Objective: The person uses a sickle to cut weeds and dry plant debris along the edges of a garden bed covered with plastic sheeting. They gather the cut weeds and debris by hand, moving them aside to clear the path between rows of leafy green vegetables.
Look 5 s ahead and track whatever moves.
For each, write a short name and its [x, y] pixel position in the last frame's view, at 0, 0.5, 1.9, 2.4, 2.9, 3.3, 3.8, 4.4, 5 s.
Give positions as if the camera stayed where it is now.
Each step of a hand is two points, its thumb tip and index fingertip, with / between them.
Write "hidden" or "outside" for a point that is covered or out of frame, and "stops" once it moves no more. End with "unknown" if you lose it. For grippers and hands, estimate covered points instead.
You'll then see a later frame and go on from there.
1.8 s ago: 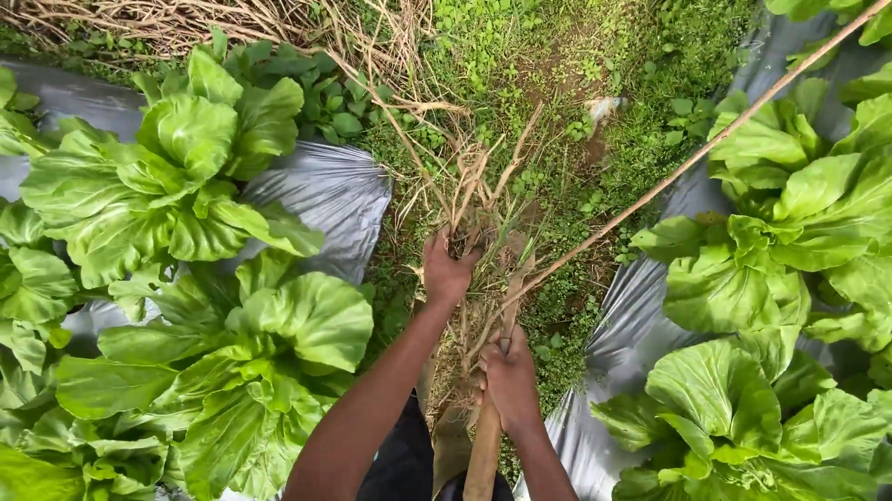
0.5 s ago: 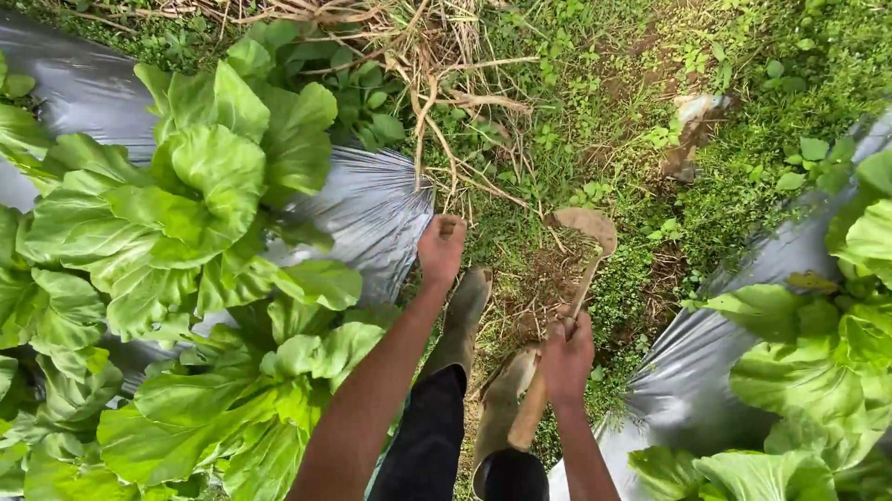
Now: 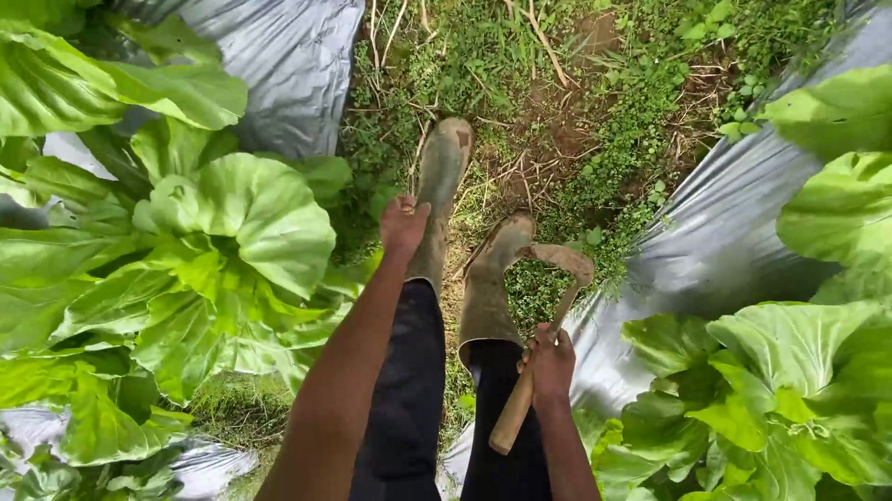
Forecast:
sickle with wooden handle: [557, 320] [534, 306] [573, 305] [576, 304] [580, 302] [584, 300] [632, 302] [670, 298] [653, 309]
handful of dry sticks: [523, 167] [523, 167] [523, 167] [536, 152] [540, 155] [562, 157] [579, 157] [565, 189] [507, 222]
left hand: [427, 204]/[416, 203] [445, 189]/[420, 152] [481, 193]/[475, 183] [526, 172]/[502, 169] [524, 177]/[506, 165] [543, 183]/[526, 161] [537, 183]/[534, 175] [539, 180]/[532, 179] [499, 196]/[484, 170]
right hand: [537, 332]/[538, 330] [515, 326]/[514, 324] [543, 332]/[544, 321] [546, 330]/[547, 319] [547, 330]/[549, 319] [552, 329]/[553, 317] [588, 328]/[594, 315] [647, 300]/[639, 309] [647, 298]/[648, 295]

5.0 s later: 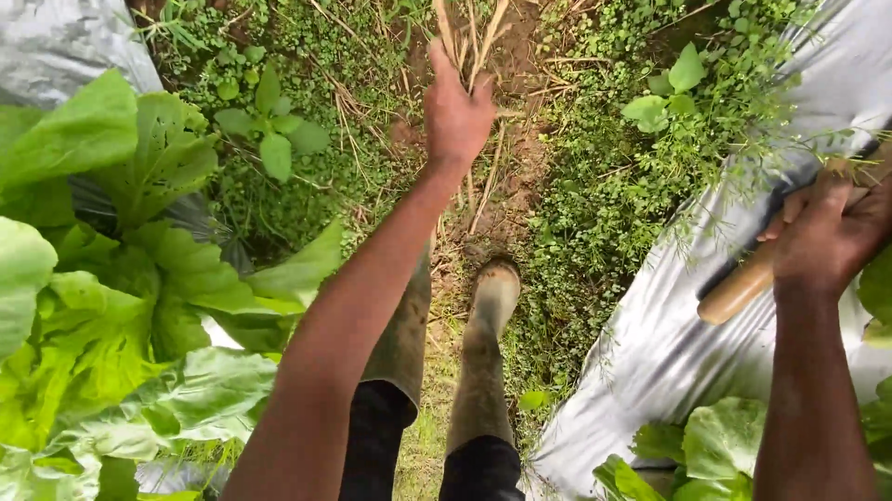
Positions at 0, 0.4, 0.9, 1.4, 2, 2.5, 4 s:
sickle with wooden handle: [857, 188] [863, 183] [879, 164] [890, 147] [877, 151] [877, 161] [847, 182]
handful of dry sticks: [464, 63] [490, 170] [479, 166] [569, 78] [565, 83] outside outside
left hand: [488, 79]/[447, 40] [494, 179]/[469, 158] [502, 178]/[462, 162] [536, 109]/[573, 39] [552, 104]/[565, 62] outside outside
right hand: [836, 172]/[837, 165] [832, 170]/[837, 182] [818, 175]/[833, 189] [801, 180]/[817, 180] [786, 191]/[803, 213] [780, 198]/[795, 197] [770, 210]/[778, 250]

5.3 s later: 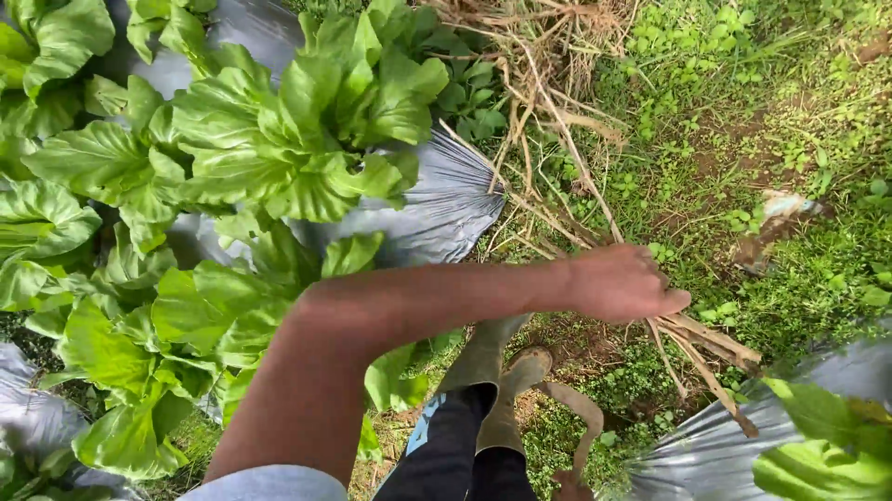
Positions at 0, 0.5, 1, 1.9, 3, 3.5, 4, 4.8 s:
sickle with wooden handle: hidden hidden [579, 416] [633, 464] [715, 431] [660, 401] [698, 401] [735, 380]
handful of dry sticks: [627, 285] [572, 146] [519, 82] [564, 97] stops
clump of green weeds: hidden hidden hidden hidden hidden [780, 341] [780, 341] [762, 339]
left hand: [634, 295]/[653, 312] [630, 108]/[621, 108] [512, 114]/[548, 38] [523, 329]/[521, 326] [758, 373]/[765, 371] [823, 371]/[833, 343] [743, 331]/[790, 300] [732, 312]/[754, 305]

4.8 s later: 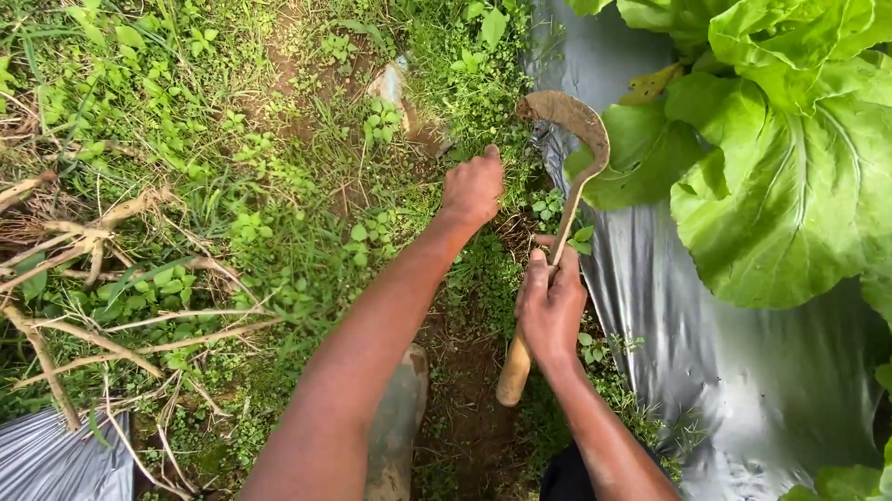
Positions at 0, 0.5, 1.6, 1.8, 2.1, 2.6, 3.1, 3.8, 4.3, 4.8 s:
sickle with wooden handle: [564, 230] [554, 222] [558, 239] [580, 223] [571, 226] [554, 230] [549, 242] [598, 233] [591, 236] [583, 241]
clump of green weeds: [505, 167] [505, 164] [505, 163] [504, 168] [503, 167] [501, 167] [463, 184] [500, 159] [522, 154] [459, 164]
left hand: [487, 185]/[489, 157] [477, 182]/[485, 177] [485, 152]/[489, 177] [489, 161]/[489, 170] [483, 178]/[490, 174] [489, 184]/[484, 197] [440, 199]/[447, 182] [564, 155]/[506, 145] [515, 180]/[510, 144] [441, 179]/[447, 156]
right hand: [538, 259]/[535, 242] [534, 255]/[531, 238] [542, 257]/[537, 244] [551, 249]/[553, 231] [548, 250]/[548, 231] [530, 264]/[530, 248] [531, 273]/[530, 255] [572, 250]/[575, 229] [569, 252]/[575, 229] [563, 253]/[567, 229]

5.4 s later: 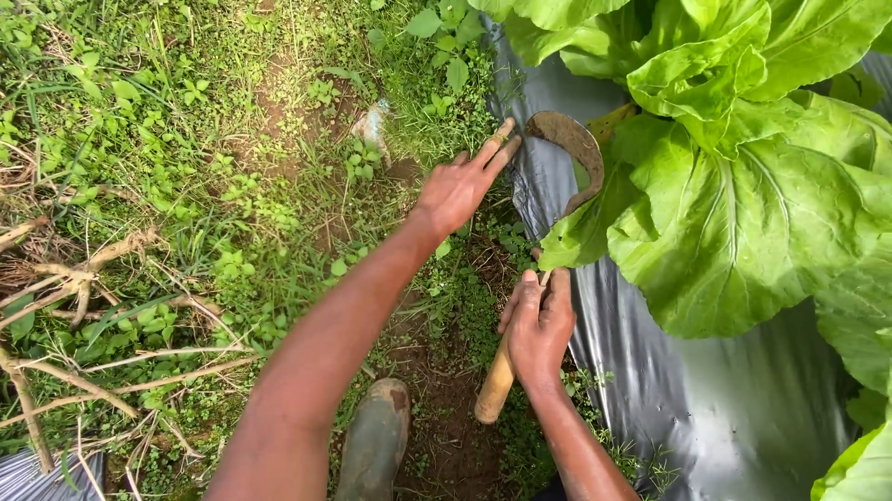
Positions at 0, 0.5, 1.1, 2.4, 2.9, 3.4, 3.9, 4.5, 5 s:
sickle with wooden handle: [551, 257] [549, 247] [548, 240] [524, 202] [509, 207] [504, 238] [520, 227] [525, 210] [504, 212]
clump of green weeds: [467, 170] [469, 163] [462, 174] [441, 164] [445, 172] [443, 179] [440, 185] [441, 185] [445, 195]
left hand: [456, 183]/[518, 143] [451, 176]/[472, 157] [449, 185]/[465, 175] [443, 186]/[439, 160] [451, 185]/[449, 185] [444, 200]/[443, 203] [439, 211]/[442, 198] [450, 210]/[430, 180] [446, 210]/[445, 219]
right hand: [533, 275]/[524, 266] [527, 276]/[518, 273] [515, 271]/[524, 252] [495, 240]/[513, 220] [488, 245]/[511, 221] [491, 264]/[508, 240] [506, 256]/[523, 231] [503, 243]/[534, 215] [487, 249]/[512, 220]

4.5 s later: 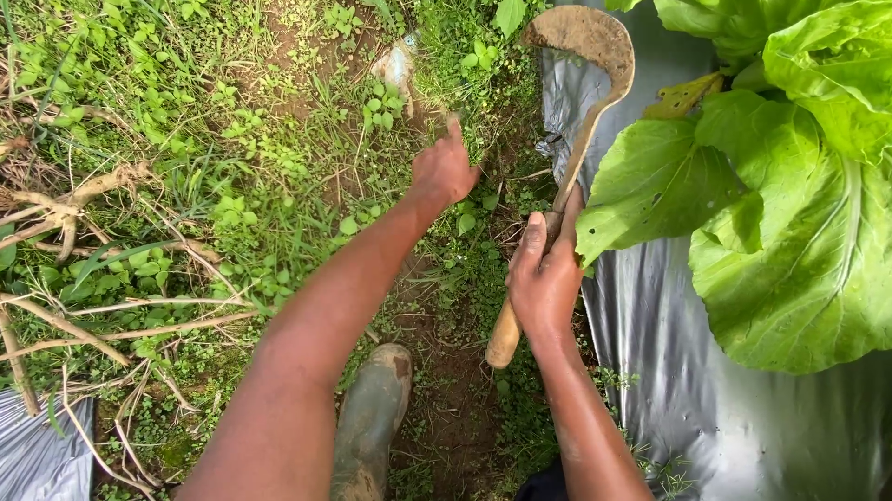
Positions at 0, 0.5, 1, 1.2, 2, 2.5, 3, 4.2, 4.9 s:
sickle with wooden handle: [567, 184] [541, 183] [520, 225] [538, 215] [518, 232] [523, 262] [560, 236] [555, 238] [513, 287]
clump of green weeds: [467, 142] [465, 153] [465, 174] [461, 186] [456, 205] [448, 218] [433, 280] stops
left hand: [474, 171]/[455, 134] [468, 169]/[465, 180] [467, 181]/[464, 195] [456, 199]/[451, 208] [447, 218]/[446, 221] [449, 229]/[440, 230] [476, 251]/[449, 214] [450, 199]/[447, 204] [445, 242]/[451, 241]
right hand: [537, 220]/[576, 190] [518, 224]/[549, 193] [503, 253]/[529, 214] [521, 251]/[553, 207] [507, 263]/[530, 220] [511, 296]/[532, 257] [539, 271]/[569, 236] [534, 272]/[560, 236] [505, 321]/[522, 288]

